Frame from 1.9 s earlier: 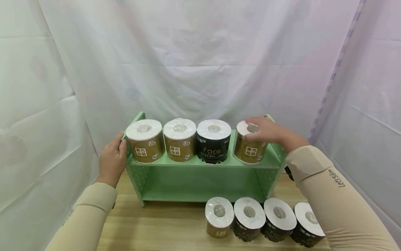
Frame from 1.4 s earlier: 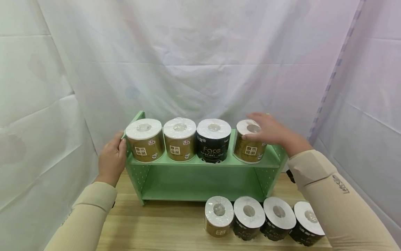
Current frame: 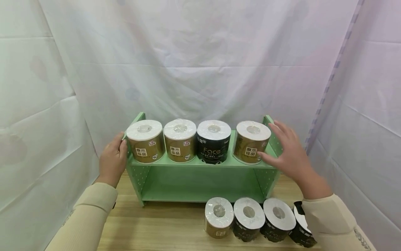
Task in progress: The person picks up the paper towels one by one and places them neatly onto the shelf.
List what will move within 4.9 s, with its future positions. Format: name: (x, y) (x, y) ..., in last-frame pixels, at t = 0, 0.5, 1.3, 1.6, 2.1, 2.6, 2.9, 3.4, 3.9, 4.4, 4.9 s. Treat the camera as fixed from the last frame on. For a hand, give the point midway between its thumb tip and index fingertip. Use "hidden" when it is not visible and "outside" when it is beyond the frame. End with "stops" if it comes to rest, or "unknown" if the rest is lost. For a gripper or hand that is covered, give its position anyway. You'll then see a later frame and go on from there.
right hand: (265, 139) (266, 153) (259, 176) (253, 181) (246, 190) (240, 198) (238, 202) (233, 211) (227, 218) (225, 223) (225, 226)

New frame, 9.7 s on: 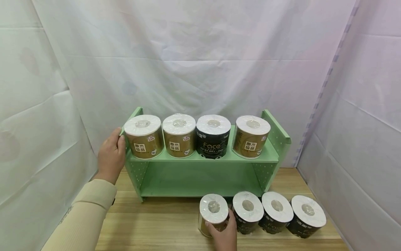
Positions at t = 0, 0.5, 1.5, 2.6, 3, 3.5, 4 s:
gold-wrapped paper roll: (213, 215) (211, 217) (206, 208) (196, 193) (192, 188) (187, 183) (183, 180)
right hand: (217, 218) (216, 218) (210, 208) (198, 192) (194, 186) (189, 181) (185, 177)

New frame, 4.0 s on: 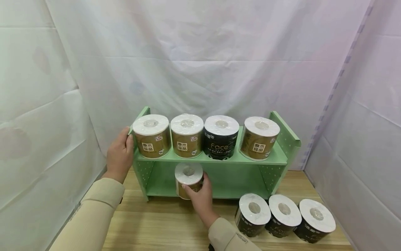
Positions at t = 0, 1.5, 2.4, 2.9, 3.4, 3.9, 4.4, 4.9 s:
gold-wrapped paper roll: (189, 180) (178, 178) (172, 177) (169, 177) (167, 177) (166, 176) (164, 176) hidden
right hand: (191, 178) (181, 174) (174, 175) (170, 175) (169, 174) stops

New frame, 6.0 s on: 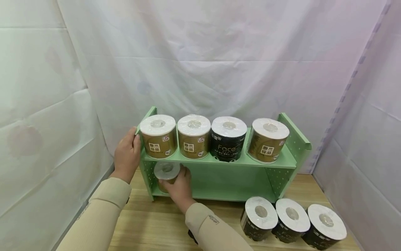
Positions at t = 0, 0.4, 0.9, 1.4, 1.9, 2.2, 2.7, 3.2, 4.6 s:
right hand: (169, 172) (171, 173) (176, 180) (180, 185) (187, 190) (192, 194) (208, 201) (219, 204) (252, 213)

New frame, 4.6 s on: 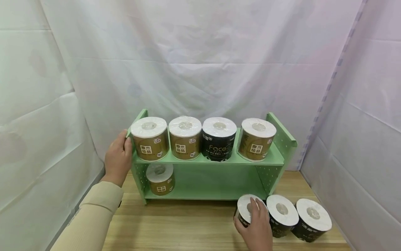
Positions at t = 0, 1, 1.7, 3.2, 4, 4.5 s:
right hand: (244, 211) (256, 217) (260, 223) (257, 221) stops

